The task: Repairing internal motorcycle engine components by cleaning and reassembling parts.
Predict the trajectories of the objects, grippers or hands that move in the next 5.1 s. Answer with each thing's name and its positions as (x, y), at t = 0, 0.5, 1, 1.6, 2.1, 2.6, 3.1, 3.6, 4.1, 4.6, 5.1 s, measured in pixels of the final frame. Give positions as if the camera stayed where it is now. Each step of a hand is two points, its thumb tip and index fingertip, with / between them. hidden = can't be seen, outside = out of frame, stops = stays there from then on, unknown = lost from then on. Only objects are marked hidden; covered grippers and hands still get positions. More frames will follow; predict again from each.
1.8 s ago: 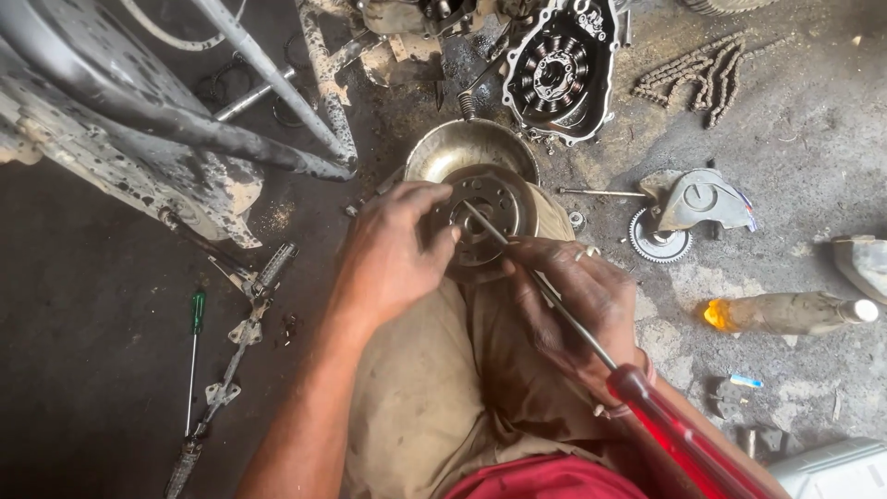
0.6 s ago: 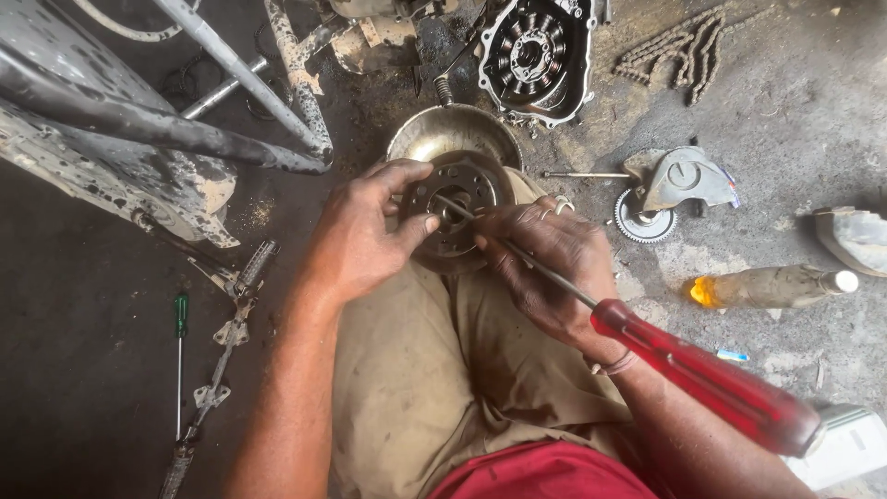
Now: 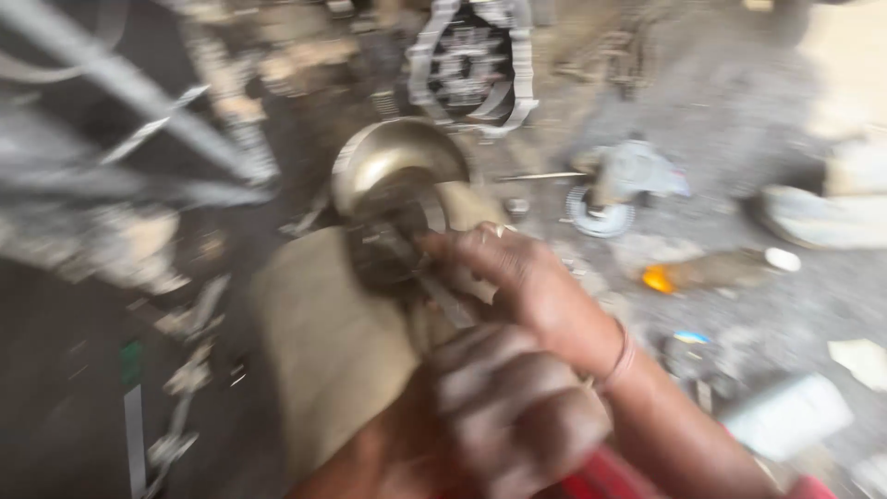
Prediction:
round metal flywheel rotor: (396, 233) (396, 233) (396, 233) (369, 251) (361, 249) (373, 246) (378, 243) (383, 234) (383, 234) (389, 238) (389, 239)
long red-handled screwdriver: (534, 409) (475, 357) (420, 309) (377, 334) (384, 326) (382, 333) (377, 334) (398, 324) (535, 331) (624, 310) (595, 227)
right hand: (452, 294)/(437, 245) (562, 259)/(561, 254) (555, 152)/(549, 143) (362, 224)/(335, 220) (351, 242)/(321, 231) (351, 223)/(339, 217) (364, 228)/(351, 228) (356, 245)/(330, 228) (394, 307)/(389, 279) (475, 281)/(464, 265) (556, 258)/(564, 268)

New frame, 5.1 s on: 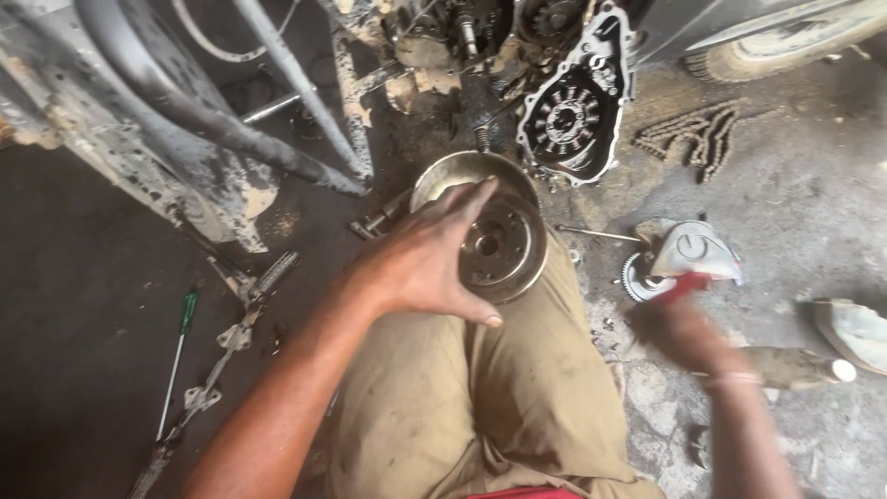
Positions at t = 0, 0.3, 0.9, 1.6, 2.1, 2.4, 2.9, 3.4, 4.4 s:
round metal flywheel rotor: (495, 247) (500, 244) (529, 267) (545, 312) (544, 316) (544, 316) (545, 323) (539, 324) (504, 315)
long red-handled screwdriver: (675, 295) (594, 331) hidden hidden hidden hidden hidden hidden hidden
left hand: (492, 334)/(480, 176) (498, 326)/(490, 178) (531, 347)/(529, 186) (526, 399)/(549, 232) (523, 394)/(559, 242) (527, 386)/(560, 240) (524, 401)/(558, 244) (524, 404)/(544, 251) (486, 373)/(503, 233)
right hand: (628, 314)/(632, 327) (589, 363)/(581, 368) (608, 247)/(570, 231) (595, 289)/(547, 258) (584, 287)/(541, 258) (592, 287)/(547, 255) (587, 289)/(542, 259) (591, 305)/(555, 283) (499, 311)/(489, 295)

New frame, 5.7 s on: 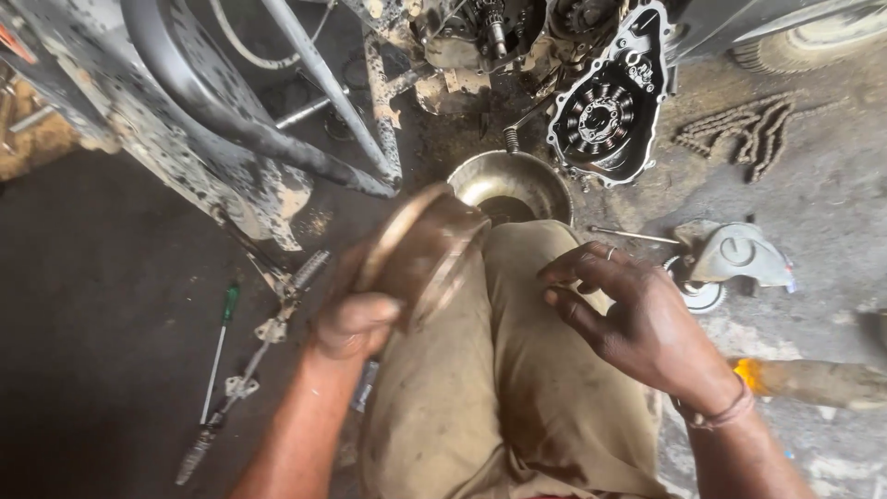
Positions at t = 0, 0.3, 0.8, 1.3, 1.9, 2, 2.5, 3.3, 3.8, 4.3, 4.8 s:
round metal flywheel rotor: (420, 258) (420, 260) (502, 266) (505, 235) (501, 236) (499, 236) (506, 241) (490, 243) (484, 245) (483, 238) (491, 233)
left hand: (393, 307)/(430, 224) (359, 297)/(401, 227) (509, 338)/(494, 199) (498, 318)/(496, 184) (485, 292)/(510, 184) (482, 294)/(509, 183) (482, 311)/(500, 175) (480, 253)/(496, 174) (482, 252)/(495, 173) (478, 253)/(493, 168) (485, 236)/(494, 177)
right hand: (553, 298)/(546, 281) (486, 312)/(485, 293) (621, 341)/(610, 319) (547, 249)/(544, 236) (536, 234)/(544, 221) (528, 218)/(520, 205) (546, 217)/(538, 201) (496, 213)/(505, 190) (492, 209)/(506, 190) (492, 205)/(514, 190) (515, 228)/(513, 213)

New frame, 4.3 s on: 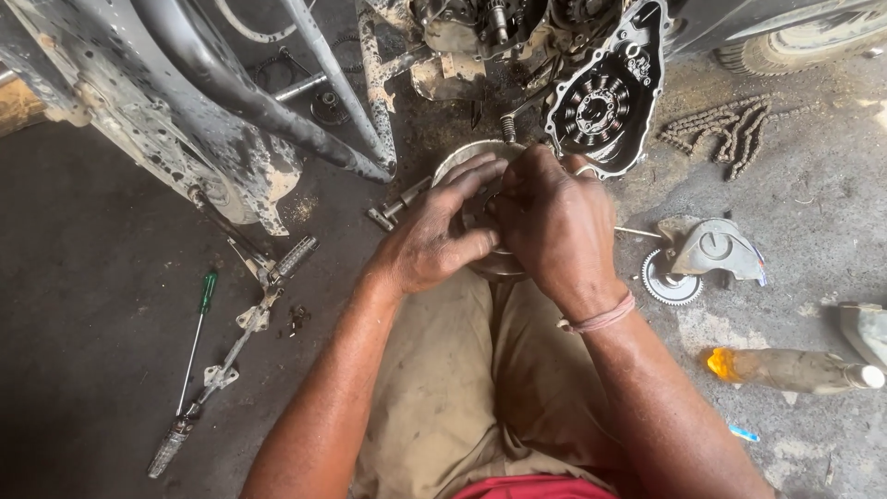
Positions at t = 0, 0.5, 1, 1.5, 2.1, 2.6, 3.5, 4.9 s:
long red-handled screwdriver: hidden hidden hidden hidden (621, 326) (621, 326) (707, 339) (699, 359)
dirty beige rag: (645, 390) (645, 390) (645, 390) (645, 390) (645, 390) (608, 370) (644, 321) (644, 321)
left hand: (484, 244)/(499, 159) (491, 227)/(499, 168) (489, 218)/(496, 173) (491, 217)/(492, 183) (483, 201)/(488, 175) (493, 229)/(497, 197) (496, 222)/(501, 192) (528, 260)/(506, 197)
right hand: (498, 196)/(521, 182) (521, 220)/(520, 205) (527, 224)/(515, 182) (527, 217)/(516, 185) (637, 373)/(637, 386) (590, 360)/(598, 357) (580, 265)/(589, 256) (584, 276)/(589, 264)

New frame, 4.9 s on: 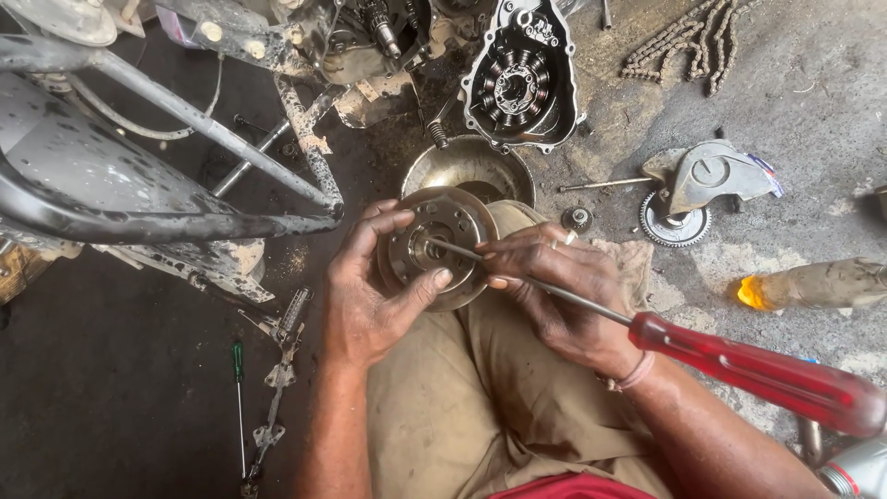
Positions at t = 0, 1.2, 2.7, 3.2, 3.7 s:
round metal flywheel rotor: (437, 248) (471, 246) (527, 229) stops
long red-handled screwdriver: (644, 328) (700, 398) stops
left hand: (444, 276)/(411, 217) (526, 295)/(426, 194) (329, 377)/(324, 375) (331, 377)/(333, 383) (387, 484)/(387, 435)
right hand: (494, 280)/(493, 267) (667, 324)/(666, 326) unknown

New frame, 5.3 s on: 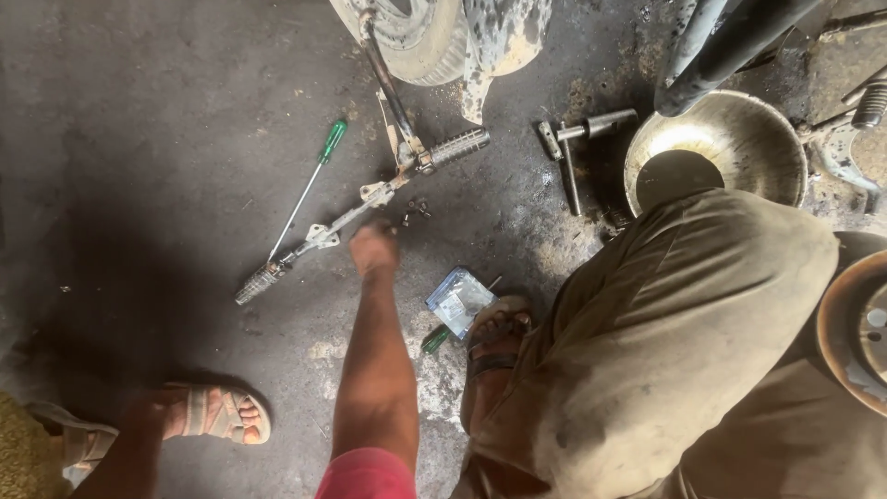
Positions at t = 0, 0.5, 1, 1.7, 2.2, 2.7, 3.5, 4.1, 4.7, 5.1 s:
round metal flywheel rotor: (859, 333) (859, 333) (859, 333) (852, 343) (847, 318) (864, 289) (845, 292) (823, 289) (846, 288) (795, 251)
tiny metal clutch piece: hidden (391, 230) (536, 287) outside outside outside outside hidden hidden hidden
left hand: (394, 231)/(391, 231) (391, 236)/(386, 221) (428, 231)/(400, 228) (833, 441)/outside (818, 430)/outside (886, 408)/outside (857, 408)/outside (861, 414)/outside (864, 411)/outside (843, 378)/outside

